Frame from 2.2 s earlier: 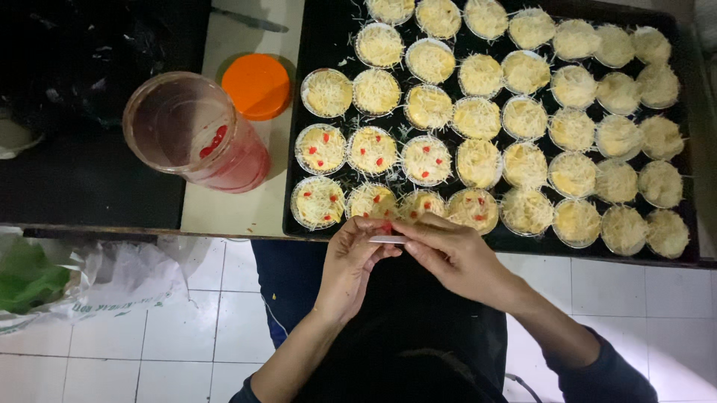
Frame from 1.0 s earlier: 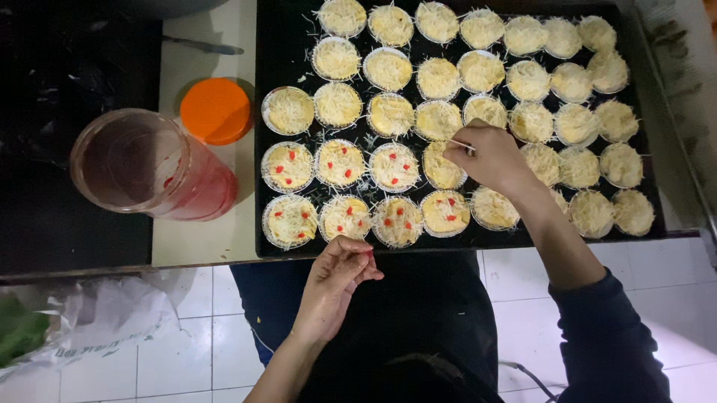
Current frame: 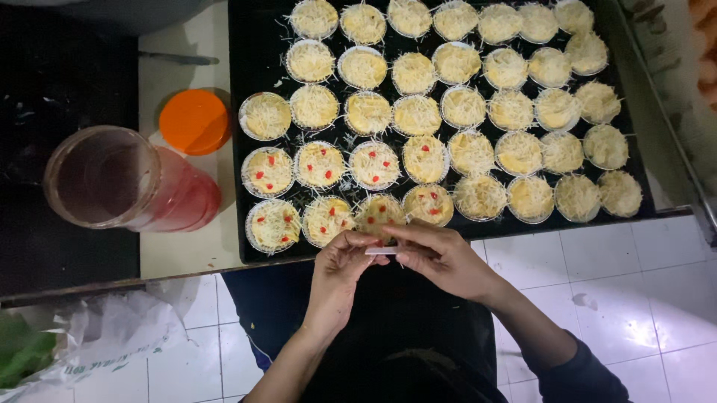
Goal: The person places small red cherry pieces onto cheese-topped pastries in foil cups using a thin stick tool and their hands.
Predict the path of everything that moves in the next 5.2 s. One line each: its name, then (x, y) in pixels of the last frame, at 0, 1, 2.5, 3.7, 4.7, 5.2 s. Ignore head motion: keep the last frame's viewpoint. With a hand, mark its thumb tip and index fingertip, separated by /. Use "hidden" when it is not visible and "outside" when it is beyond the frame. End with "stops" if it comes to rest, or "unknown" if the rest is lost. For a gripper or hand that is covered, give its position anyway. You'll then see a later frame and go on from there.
thin white stick tool: (385, 251) (441, 164) (536, 159) (348, 244) (376, 230) (373, 243)
red candied cherry: hidden hidden hidden (337, 226) (365, 235) (374, 239)
left hand: (373, 250)/(376, 244) (370, 256)/(371, 251) (161, 175)/(163, 184) (335, 230)/(328, 215) (372, 249)/(373, 215) (372, 245)/(365, 240)
right hand: (399, 257)/(382, 227) (438, 170)/(445, 167) (518, 161)/(509, 148) (361, 258)/(352, 222) (393, 239)/(389, 223) (387, 258)/(377, 230)

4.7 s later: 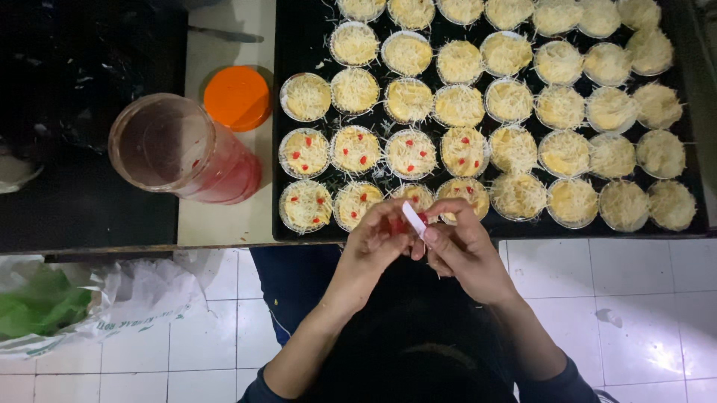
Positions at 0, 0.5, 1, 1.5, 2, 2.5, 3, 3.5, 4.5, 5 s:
thin white stick tool: (414, 219) (410, 232) (421, 218) (429, 218) (417, 246) (508, 151) (533, 132) (544, 138) (528, 174) (478, 231)
red candied cherry: (403, 223) (411, 228) (415, 244) (403, 236) (401, 240) (417, 240) (427, 225) (442, 210) (473, 244) (460, 237)
left hand: (410, 238)/(413, 204) (408, 234)/(401, 228) (427, 256)/(421, 244) (418, 242)/(423, 229) (412, 249)/(415, 237) (431, 247)/(432, 243) (433, 230)/(440, 224) (448, 214)/(442, 208) (473, 250)/(474, 244) (464, 235)/(461, 228)
right hand: (431, 229)/(428, 213) (423, 248)/(415, 219) (435, 231)/(423, 221) (442, 230)/(423, 227) (434, 251)/(421, 231) (533, 159)/(520, 163) (524, 141)/(528, 142) (540, 151)/(534, 138) (545, 178)/(539, 191) (476, 233)/(475, 226)

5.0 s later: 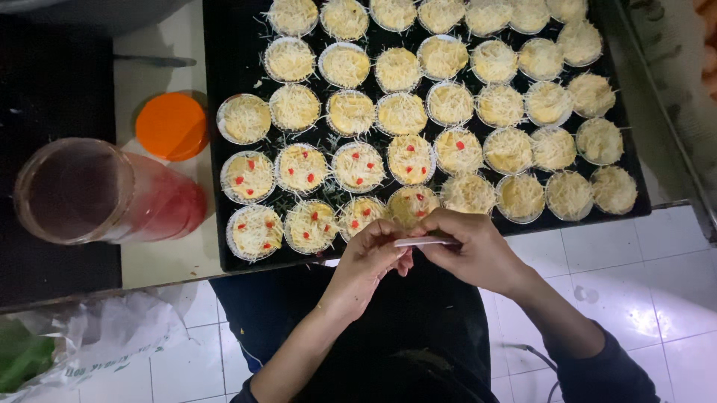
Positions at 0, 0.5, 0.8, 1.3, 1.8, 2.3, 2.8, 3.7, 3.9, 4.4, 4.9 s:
thin white stick tool: (419, 241) (457, 157) (443, 158) (400, 230) (408, 223) (444, 134) (393, 233) (484, 208) (467, 204) (420, 263) (437, 248)
red candied cherry: (403, 249) (401, 242) (393, 236) (390, 236) (397, 247) (384, 239) (381, 230) (418, 256) (415, 249) (414, 248) (421, 266)
left hand: (407, 246)/(404, 239) (397, 241)/(401, 236) (391, 236)/(396, 230) (391, 233)/(394, 225) (397, 250)/(402, 238) (385, 242)/(390, 228) (389, 235)/(389, 227) (420, 258)/(426, 250) (414, 252)/(419, 246) (412, 253)/(412, 243) (425, 270)/(424, 264)
right hand: (417, 243)/(416, 237) (457, 163)/(462, 157) (451, 165)/(455, 162) (424, 239)/(403, 219) (429, 238)/(415, 225) (441, 146)/(448, 138) (414, 241)/(394, 221) (476, 209)/(482, 210) (467, 212)/(476, 208) (435, 271)/(420, 243) (456, 254)/(441, 247)

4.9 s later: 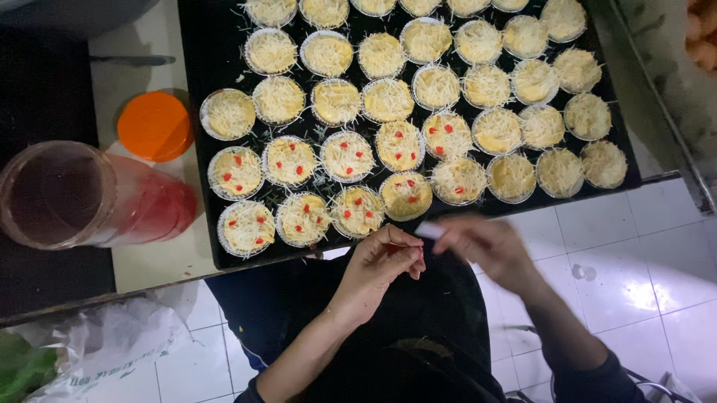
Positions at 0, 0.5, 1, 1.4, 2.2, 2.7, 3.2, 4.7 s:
thin white stick tool: (430, 231) (463, 168) (427, 235) (417, 243) (490, 154) (470, 150) (429, 248) (409, 245)
red candied cherry: (416, 250) (406, 237) (412, 233) (410, 245) (412, 248) (410, 238) (423, 244) (406, 234)
left hand: (419, 253)/(419, 248) (404, 238)/(408, 233) (410, 234)/(411, 228) (407, 238)/(404, 233) (413, 246)/(408, 237) (411, 240)/(409, 235) (426, 248)/(425, 247) (401, 235)/(404, 229)
right hand: (450, 235)/(435, 230) (456, 173)/(463, 170) (429, 241)/(414, 219) (426, 252)/(412, 221) (482, 170)/(479, 165) (472, 156)/(475, 154) (433, 249)/(428, 244) (426, 252)/(411, 226)

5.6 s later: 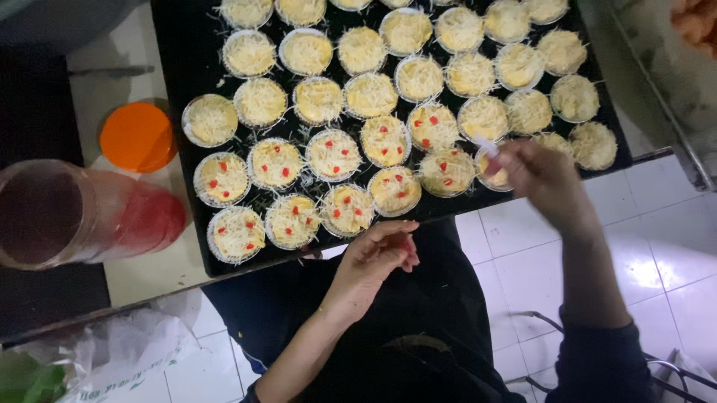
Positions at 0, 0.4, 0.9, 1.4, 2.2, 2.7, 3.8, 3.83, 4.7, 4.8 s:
thin white stick tool: (486, 147) (493, 150) (462, 179) (394, 248) (512, 153) (501, 161) (282, 201) (273, 185) (153, 109) (142, 130)
red candied cherry: (408, 242) (403, 242) (402, 229) (401, 242) (411, 258) (407, 246) (281, 232) (275, 235) (167, 177) (152, 163)
left hand: (405, 252)/(416, 227) (402, 242)/(407, 233) (399, 232)/(398, 226) (398, 248)/(397, 240) (411, 261)/(409, 258) (407, 251)/(410, 248) (283, 235)/(277, 229) (273, 233)/(268, 222) (155, 153)/(162, 154) (130, 130)/(146, 138)
right hand: (500, 165)/(489, 172) (486, 160)/(497, 155) (475, 196)/(460, 184) (413, 251)/(397, 235) (511, 170)/(513, 165) (502, 171)/(507, 168) (294, 207)/(289, 212) (278, 186)/(277, 193) (153, 125)/(151, 128) (145, 142)/(143, 136)

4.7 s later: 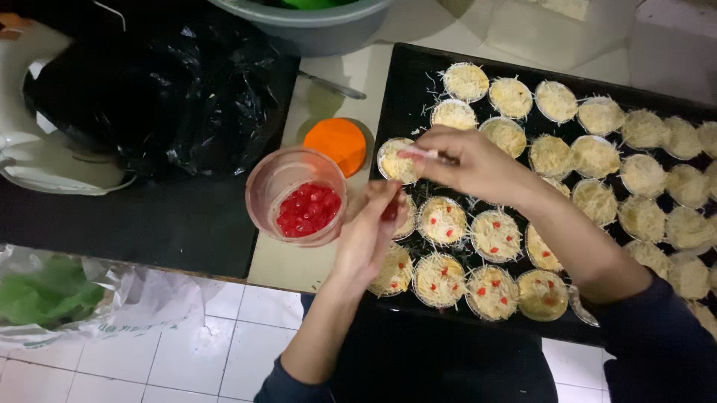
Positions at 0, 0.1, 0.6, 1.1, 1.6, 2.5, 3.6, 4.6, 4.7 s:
thin white stick tool: (421, 153) (408, 167) (400, 142) (394, 149) (418, 219) (428, 217) (407, 233) (421, 143) (440, 160)
red candied cherry: (391, 207) (394, 194) (377, 191) (386, 207) (413, 212) (428, 227) (416, 236) (395, 223) (401, 220)
left hand: (395, 185)/(395, 186) (399, 163)/(397, 170) (385, 207)/(376, 169) (388, 210)/(386, 200) (411, 216)/(399, 219) (429, 228)/(427, 222) (413, 239)/(411, 232) (386, 220)/(395, 214) (395, 221)/(402, 210)
right hand: (417, 166)/(403, 165) (408, 178)/(403, 171) (406, 164)/(411, 158) (398, 163)/(395, 157) (435, 231)/(417, 200) (451, 228)/(438, 224) (427, 241)/(418, 231) (425, 157)/(420, 150) (434, 172)/(421, 170)

